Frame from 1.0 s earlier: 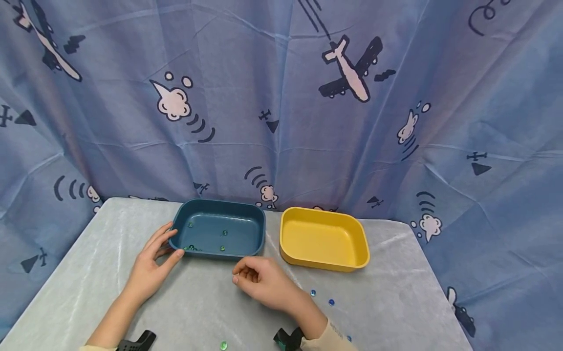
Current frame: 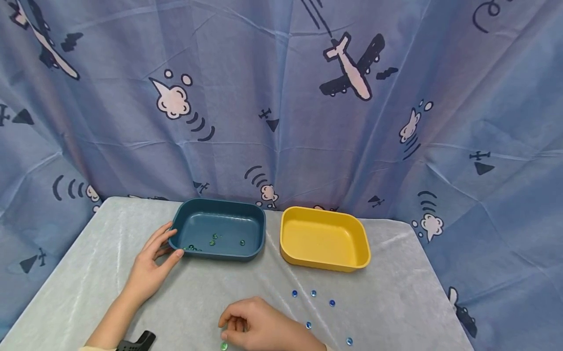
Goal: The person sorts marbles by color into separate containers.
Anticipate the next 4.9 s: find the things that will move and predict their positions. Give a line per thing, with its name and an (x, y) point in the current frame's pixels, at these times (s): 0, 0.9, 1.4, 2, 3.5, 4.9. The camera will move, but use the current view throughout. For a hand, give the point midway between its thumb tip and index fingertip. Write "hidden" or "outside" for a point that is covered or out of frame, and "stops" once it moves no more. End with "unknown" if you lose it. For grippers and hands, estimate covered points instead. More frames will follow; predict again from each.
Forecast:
green glass marble: (224, 345) (224, 345) (223, 344) (221, 345) (239, 283) hidden
right hand: (230, 333) (229, 349) (231, 349) (231, 347) (247, 285) (253, 244)

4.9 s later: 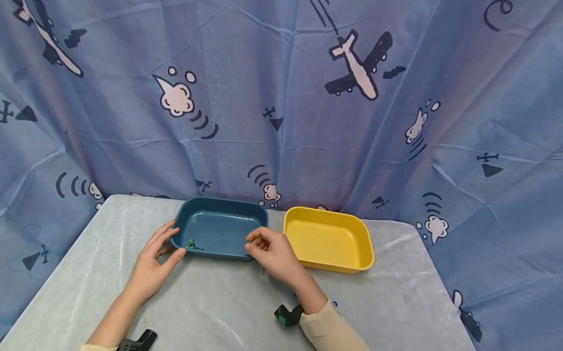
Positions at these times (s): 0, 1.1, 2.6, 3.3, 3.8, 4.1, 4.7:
left hand: (193, 239) (193, 239) (225, 248) (330, 316) (315, 295) stops
right hand: (255, 244) (258, 244) (352, 252) (376, 251) (370, 257) stops

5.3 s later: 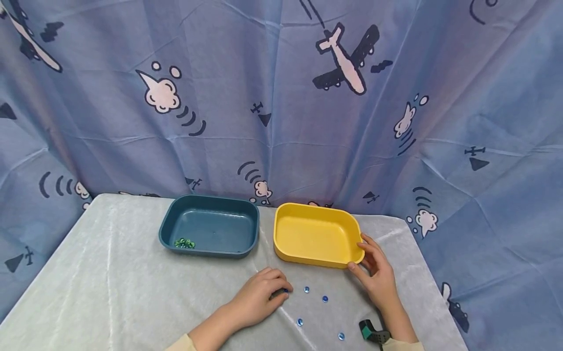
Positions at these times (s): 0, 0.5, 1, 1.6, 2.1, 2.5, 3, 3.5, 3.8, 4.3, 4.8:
blue glass marble: (286, 291) (290, 291) (294, 274) hidden hidden hidden (346, 256) stops
left hand: (301, 292) (305, 293) (308, 275) (310, 242) (311, 233) (311, 229) (309, 229) (311, 235) (316, 247) (327, 280) (323, 288)

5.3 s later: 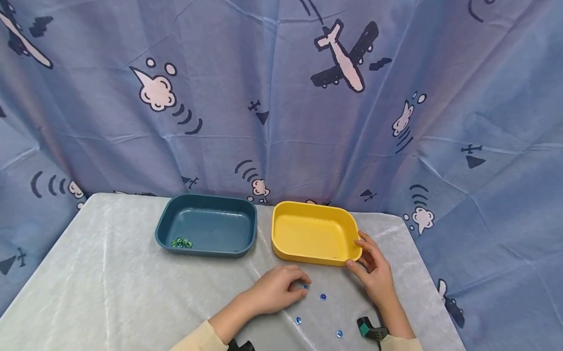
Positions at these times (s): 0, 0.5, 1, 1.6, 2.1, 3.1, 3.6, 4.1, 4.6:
blue glass marble: (304, 287) (305, 288) (306, 288) (306, 289) (307, 287) (313, 279) (309, 262) (309, 247) hidden
left hand: (319, 288) (319, 290) (318, 289) (318, 290) (320, 288) (326, 279) (321, 262) (319, 246) (317, 240)

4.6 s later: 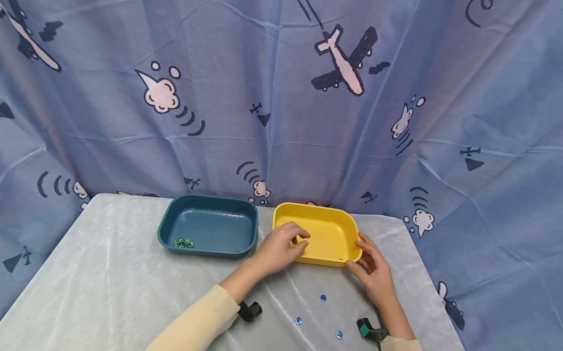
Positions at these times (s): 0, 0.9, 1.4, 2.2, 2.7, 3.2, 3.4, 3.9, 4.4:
left hand: (317, 240) (321, 243) (325, 261) (318, 297) (319, 312) (315, 319) stops

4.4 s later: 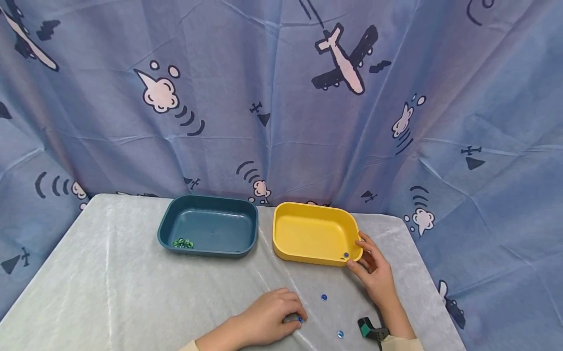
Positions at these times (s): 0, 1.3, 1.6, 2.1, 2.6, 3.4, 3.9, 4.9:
blue glass marble: (300, 319) (306, 303) (308, 300) (310, 279) (308, 261) (304, 244) (304, 236) hidden
left hand: (314, 321) (319, 306) (322, 302) (324, 282) (321, 264) (317, 244) (317, 238) (316, 234)

